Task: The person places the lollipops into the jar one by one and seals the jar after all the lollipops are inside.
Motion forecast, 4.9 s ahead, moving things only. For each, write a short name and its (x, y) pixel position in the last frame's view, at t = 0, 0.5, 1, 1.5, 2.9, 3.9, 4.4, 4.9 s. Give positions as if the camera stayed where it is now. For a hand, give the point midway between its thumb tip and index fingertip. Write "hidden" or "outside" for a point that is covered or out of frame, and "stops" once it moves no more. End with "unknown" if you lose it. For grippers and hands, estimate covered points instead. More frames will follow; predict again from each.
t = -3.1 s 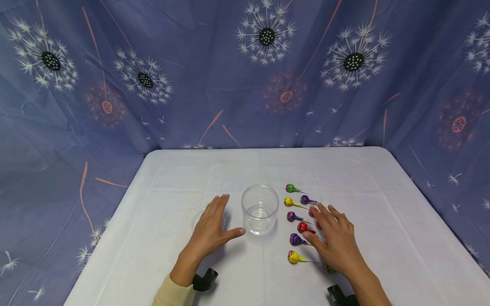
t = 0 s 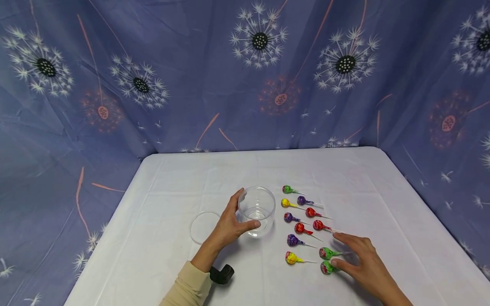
green lollipop: (327, 268) (327, 268) (327, 268) (327, 268) (327, 265) (325, 255) (314, 241) (300, 222)
right hand: (335, 249) (340, 256) (346, 263) (345, 268) (344, 271) (343, 262) (330, 242) (316, 222)

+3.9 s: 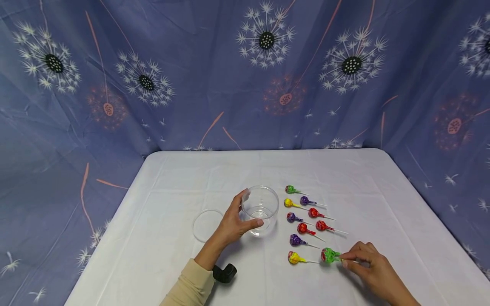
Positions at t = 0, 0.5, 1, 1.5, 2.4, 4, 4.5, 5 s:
green lollipop: (328, 256) (317, 241) (304, 222) (287, 203) (269, 201) hidden (259, 212) (262, 219)
right hand: (346, 263) (334, 242) (320, 222) (304, 203) (278, 196) unknown

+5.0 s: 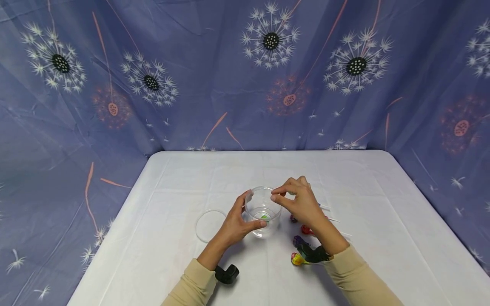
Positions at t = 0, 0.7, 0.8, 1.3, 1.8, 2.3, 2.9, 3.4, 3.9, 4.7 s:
green lollipop: (333, 256) (333, 256) (333, 256) (333, 256) (333, 256) (333, 256) (333, 256) (334, 256) (333, 247) (316, 217)
right hand: (276, 197) (314, 205) (317, 208) (332, 216) (346, 235) (349, 253) (350, 259) (352, 260) (353, 252) (335, 219)

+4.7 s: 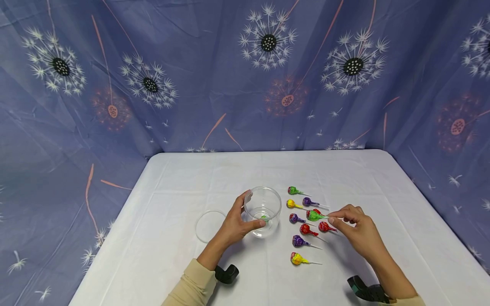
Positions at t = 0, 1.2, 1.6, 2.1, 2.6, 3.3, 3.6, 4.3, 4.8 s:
green lollipop: (314, 216) (272, 195) (263, 200) (259, 205) (260, 206) (260, 209) stops
right hand: (333, 218) (286, 192) (274, 195) (267, 198) unknown

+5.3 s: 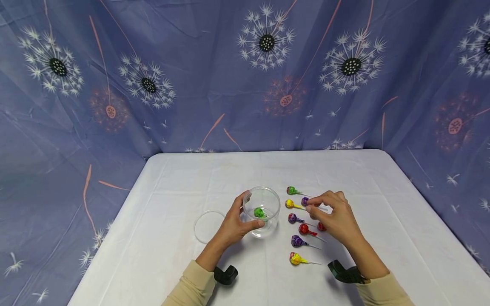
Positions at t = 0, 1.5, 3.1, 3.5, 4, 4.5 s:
red lollipop: (321, 227) (321, 227) (325, 227) (326, 224) (310, 207) (290, 197)
right hand: (312, 207) (344, 233) (342, 225) (336, 218) (319, 200) (298, 188)

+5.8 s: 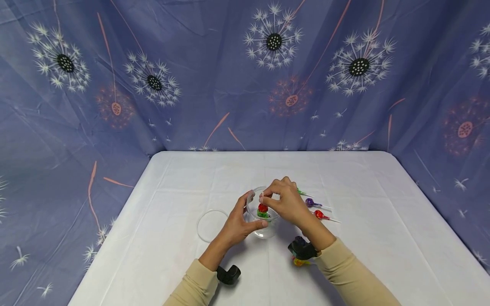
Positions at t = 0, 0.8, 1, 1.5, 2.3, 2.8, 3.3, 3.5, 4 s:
red lollipop: (263, 207) (256, 215) stops
right hand: (264, 200) (263, 205) (263, 204) (276, 194) (305, 192) (330, 202) (338, 214) (338, 218) (339, 222)

